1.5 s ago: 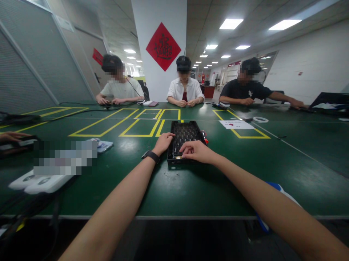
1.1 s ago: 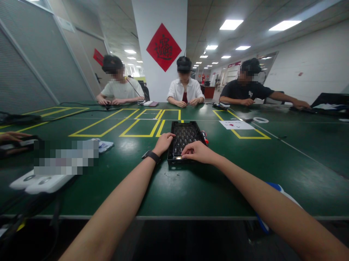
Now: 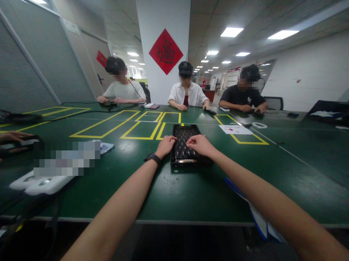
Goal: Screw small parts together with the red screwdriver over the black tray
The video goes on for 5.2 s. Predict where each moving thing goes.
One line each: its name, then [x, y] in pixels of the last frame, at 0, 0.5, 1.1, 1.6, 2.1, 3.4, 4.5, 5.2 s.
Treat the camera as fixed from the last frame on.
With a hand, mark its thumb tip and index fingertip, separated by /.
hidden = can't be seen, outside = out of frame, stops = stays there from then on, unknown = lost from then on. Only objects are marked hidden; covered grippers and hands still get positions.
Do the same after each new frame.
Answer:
red and black screwdriver: [206, 145] [206, 145] [206, 145] [206, 145] [209, 140] [197, 127] [198, 128] [201, 130]
left hand: [173, 140]/[176, 140] [173, 140]/[177, 140] [173, 140]/[177, 140] [173, 140]/[177, 140] [174, 141]/[177, 139] [188, 154]/[186, 151] [187, 151]/[187, 149] [186, 150]/[187, 153]
right hand: [187, 146]/[187, 146] [184, 147]/[184, 147] [179, 159]/[177, 158] [178, 160]/[178, 160] [204, 141]/[205, 142] [189, 141]/[189, 140] stops

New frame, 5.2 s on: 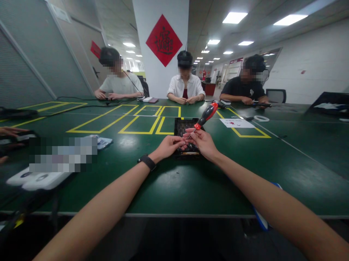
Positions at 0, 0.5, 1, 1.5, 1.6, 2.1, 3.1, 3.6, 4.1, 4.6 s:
right hand: [191, 133]/[187, 131] [189, 136]/[189, 134] [192, 133]/[192, 129] [199, 129]/[197, 127] [199, 129]/[197, 128] [199, 129]/[195, 127] stops

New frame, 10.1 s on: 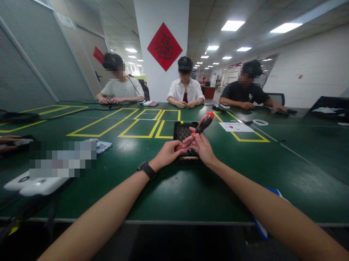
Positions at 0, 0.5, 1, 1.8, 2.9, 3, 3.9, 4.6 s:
red and black screwdriver: [201, 126] [202, 125] [200, 125] [214, 127] [212, 130] stops
left hand: [187, 151]/[184, 150] [187, 151]/[185, 151] [187, 151]/[184, 150] [178, 143]/[179, 139] [182, 145]/[183, 140] stops
right hand: [197, 135]/[191, 127] [197, 135]/[193, 127] [195, 135]/[191, 130] [205, 129]/[201, 128] [204, 131]/[203, 134] [204, 131]/[202, 134] [205, 133]/[202, 132] [201, 136]/[200, 133]

